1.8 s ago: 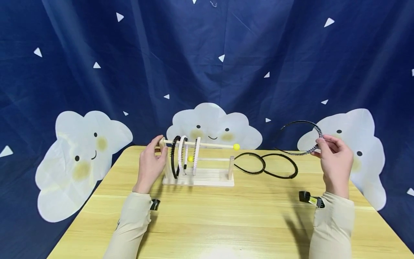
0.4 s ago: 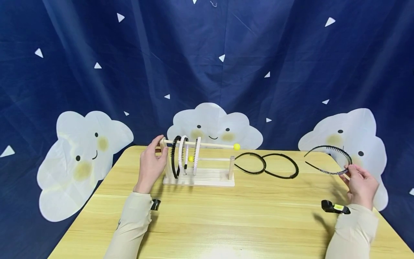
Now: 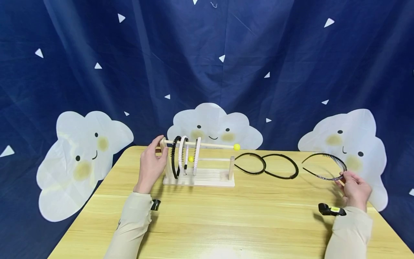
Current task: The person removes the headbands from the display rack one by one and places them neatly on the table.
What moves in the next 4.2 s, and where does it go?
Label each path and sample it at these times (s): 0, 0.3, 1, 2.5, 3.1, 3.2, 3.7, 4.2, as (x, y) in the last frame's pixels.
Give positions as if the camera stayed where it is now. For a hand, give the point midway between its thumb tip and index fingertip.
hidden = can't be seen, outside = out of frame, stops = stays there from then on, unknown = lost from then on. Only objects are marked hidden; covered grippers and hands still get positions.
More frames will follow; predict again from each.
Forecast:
thin black toothed headband: (326, 166) (324, 169) (322, 173) (317, 172) stops
right hand: (344, 172) (341, 174) (339, 177) (337, 168) (322, 139) (316, 137) (277, 134) (248, 139)

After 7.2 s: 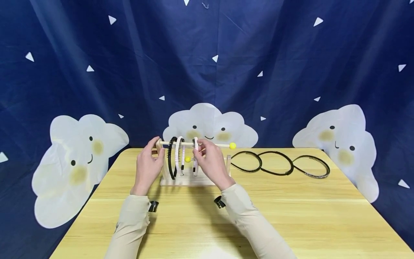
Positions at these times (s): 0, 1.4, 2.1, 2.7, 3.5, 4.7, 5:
pale pink toothed headband: (195, 155) (212, 149) (226, 146) (234, 148) (255, 152) (315, 169) (327, 173)
right hand: (194, 146) (218, 141) (235, 140) (247, 143) (272, 149) (333, 174) (345, 180)

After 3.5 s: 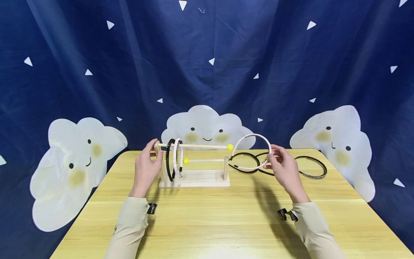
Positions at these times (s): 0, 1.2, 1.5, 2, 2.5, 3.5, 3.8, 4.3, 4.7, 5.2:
pale pink toothed headband: (252, 153) (312, 170) (324, 174) (326, 184) (326, 192) (323, 195) stops
right hand: (269, 150) (329, 174) (341, 180) (343, 188) (346, 198) (346, 203) (346, 200) (331, 190) (311, 176) (287, 160)

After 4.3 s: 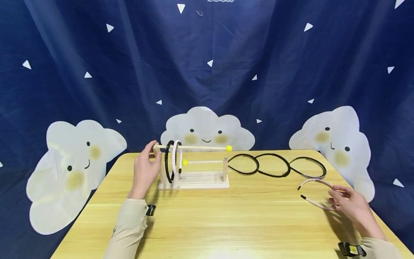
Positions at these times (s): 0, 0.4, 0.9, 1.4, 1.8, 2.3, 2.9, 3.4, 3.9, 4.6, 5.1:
pale pink toothed headband: (177, 160) (177, 160) (177, 160) (177, 160) (177, 160) (177, 160) (177, 160) (176, 160) (176, 159) (183, 156) (191, 155)
right hand: (331, 191) (310, 176) (286, 161) (261, 154) (237, 148) (204, 143) (178, 147) (173, 148) (171, 148) (180, 147) (191, 147)

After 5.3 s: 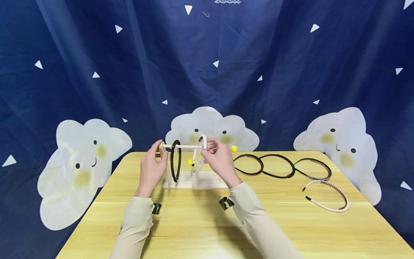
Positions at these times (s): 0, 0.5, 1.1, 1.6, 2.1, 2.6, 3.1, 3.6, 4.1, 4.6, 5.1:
pale pink toothed headband: (200, 154) (209, 151) (222, 148) (234, 149) (241, 154) (249, 157) (263, 162) (278, 172) (284, 184) (287, 189) (289, 193)
right hand: (203, 145) (216, 144) (234, 142) (248, 144) (255, 150) (266, 157) (282, 163) (298, 176) (303, 188) (305, 193) (308, 198)

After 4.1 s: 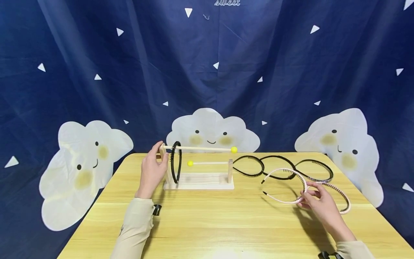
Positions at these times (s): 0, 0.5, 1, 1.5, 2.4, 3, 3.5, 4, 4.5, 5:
pale pink toothed headband: (285, 186) (287, 191) (290, 195) stops
right hand: (304, 189) (306, 195) (309, 200) (311, 202) (310, 197) (290, 182) (265, 169) (234, 158) (200, 151) (181, 145)

